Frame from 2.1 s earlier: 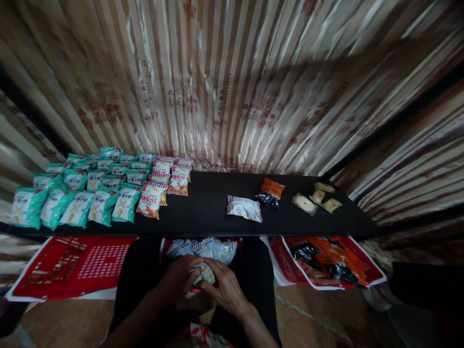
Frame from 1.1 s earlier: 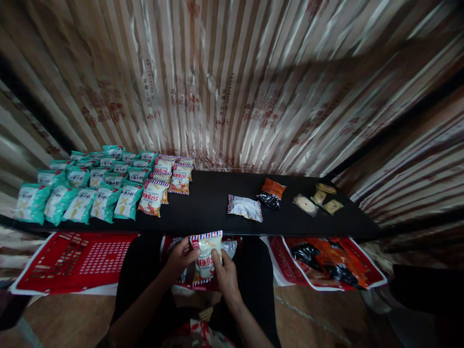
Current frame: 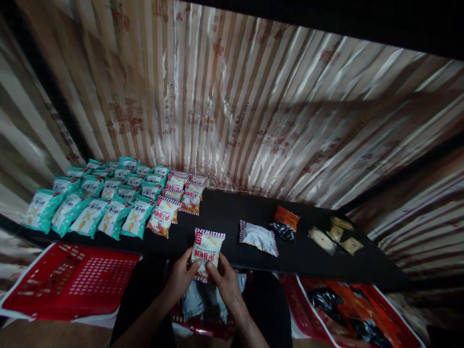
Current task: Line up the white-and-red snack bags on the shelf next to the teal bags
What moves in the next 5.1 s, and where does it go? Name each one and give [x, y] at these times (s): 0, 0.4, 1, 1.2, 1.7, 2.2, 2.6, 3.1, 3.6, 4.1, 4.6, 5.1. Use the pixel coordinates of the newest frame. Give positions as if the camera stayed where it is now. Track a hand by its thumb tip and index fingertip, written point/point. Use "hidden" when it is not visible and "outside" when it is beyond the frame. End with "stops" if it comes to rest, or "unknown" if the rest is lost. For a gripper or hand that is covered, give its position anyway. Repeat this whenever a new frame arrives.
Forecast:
white-and-red snack bag: [207, 252] [205, 234] [200, 215] [198, 212] [195, 207] [196, 206] [193, 206] [192, 205] [191, 205] [189, 208] stops
left hand: [200, 262]/[200, 249] [197, 240]/[195, 230] [194, 235]/[196, 224] [192, 234]/[195, 222] [189, 231]/[192, 218] [189, 231]/[193, 220] [189, 231]/[193, 220] [189, 230]/[192, 219] [188, 231]/[192, 218] [190, 232]/[195, 224] [198, 254]/[203, 243] [204, 285]/[209, 273]
right hand: [210, 262]/[209, 251] [206, 241]/[207, 234] [200, 222]/[202, 219] [199, 218]/[200, 215] [196, 214]/[197, 211] [196, 212]/[198, 209] [193, 212]/[195, 209] [192, 212]/[199, 206] [193, 213]/[199, 207] [197, 224]/[200, 217] [202, 246]/[199, 235] [206, 275]/[199, 263]

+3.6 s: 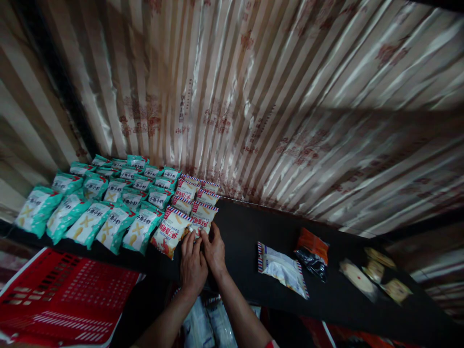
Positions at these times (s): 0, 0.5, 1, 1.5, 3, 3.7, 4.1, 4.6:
white-and-red snack bag: hidden hidden hidden hidden [220, 327] outside outside [212, 346]
left hand: [198, 253]/[203, 237] [201, 256]/[206, 245] [208, 287]/[215, 272] [214, 332]/[221, 314] [205, 329]/[207, 307] [217, 338]/[211, 333] outside/[210, 335] [203, 340]/[201, 320]
right hand: [204, 230]/[211, 222] [209, 246]/[212, 236] [213, 275]/[210, 259] [217, 317]/[210, 298] [232, 322]/[230, 307] [232, 340]/[223, 328] [228, 345]/[217, 329] [228, 321]/[231, 294]

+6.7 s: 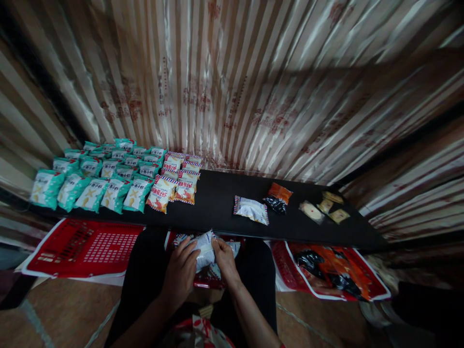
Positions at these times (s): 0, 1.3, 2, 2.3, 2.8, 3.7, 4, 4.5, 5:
white-and-red snack bag: [202, 250] [205, 261] [199, 266] [198, 264] [199, 256] [205, 247] [208, 244] [207, 242] [203, 237]
left hand: [192, 263]/[202, 254] [197, 267]/[208, 256] [192, 267]/[204, 257] [197, 267]/[201, 257] [197, 262]/[194, 253] [198, 244]/[199, 234] [201, 245]/[202, 238] [204, 252]/[203, 242] [198, 246]/[196, 234]
right hand: [213, 238]/[208, 247] [210, 249]/[203, 246] [196, 277]/[197, 250] [197, 274]/[196, 253] [201, 270]/[198, 255] [211, 251]/[206, 242] [214, 247]/[208, 240] [216, 244]/[208, 239] [206, 248]/[204, 237]

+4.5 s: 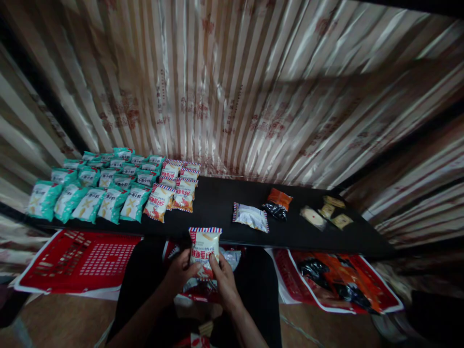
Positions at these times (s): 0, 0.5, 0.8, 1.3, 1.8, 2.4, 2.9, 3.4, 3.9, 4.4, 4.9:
white-and-red snack bag: [204, 252] [200, 247] [199, 243] [195, 235] [189, 222] [184, 208] [182, 204] stops
left hand: [201, 263]/[200, 253] [195, 257]/[193, 244] [191, 255]/[191, 242] [185, 248]/[186, 237] [178, 233]/[179, 223] [173, 220]/[173, 211] [172, 219]/[171, 208] [172, 219]/[173, 209] [173, 220]/[175, 211] [171, 220]/[175, 211] [164, 210]/[161, 200]
right hand: [213, 255]/[206, 249] [202, 260]/[201, 247] [199, 255]/[199, 245] [194, 248]/[195, 240] [186, 231]/[189, 226] [182, 217]/[185, 213] [181, 213]/[184, 208] stops

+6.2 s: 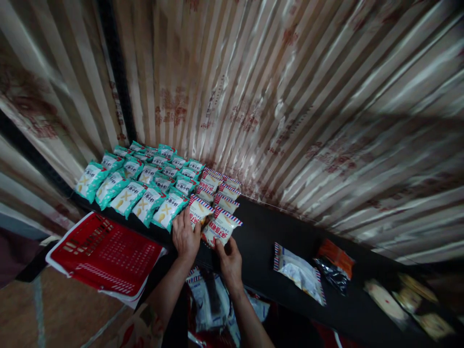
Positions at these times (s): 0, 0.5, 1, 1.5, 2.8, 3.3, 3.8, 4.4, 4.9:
white-and-red snack bag: hidden hidden hidden hidden [226, 317] [222, 314] [217, 305] [218, 311] [225, 325]
left hand: [196, 221]/[189, 207] [199, 224]/[189, 208] [202, 258]/[207, 242] [204, 261]/[211, 250] [214, 289]/[227, 281] [208, 308]/[218, 302] [200, 299]/[201, 281] [205, 302]/[209, 297] [211, 308]/[212, 303]
right hand: [219, 240]/[221, 232] [216, 239]/[218, 231] [219, 242]/[224, 230] [223, 248]/[228, 236] unknown

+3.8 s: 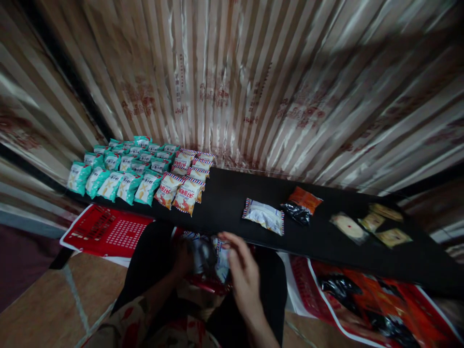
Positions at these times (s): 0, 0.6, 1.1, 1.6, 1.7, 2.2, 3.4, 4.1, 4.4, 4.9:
white-and-red snack bag: [202, 253] [199, 255] [199, 259] [204, 259] [207, 260] [207, 257] [206, 254] [209, 254] [210, 254] [210, 258]
left hand: [188, 252]/[189, 240] [189, 251]/[192, 248] [188, 251]/[190, 248] [191, 254]/[192, 248] [191, 250]/[194, 249] [194, 252]/[189, 253] [196, 258]/[197, 251] [194, 258]/[184, 239] [198, 269]/[211, 256] [202, 282]/[215, 264]
right hand: [221, 252]/[219, 242] [208, 262]/[210, 258] [211, 262]/[214, 257] [217, 263]/[213, 256] [219, 260]/[217, 251] [223, 255]/[220, 248] [219, 251]/[220, 249] [219, 251]/[224, 252] [218, 252]/[223, 252] [218, 253]/[222, 255]

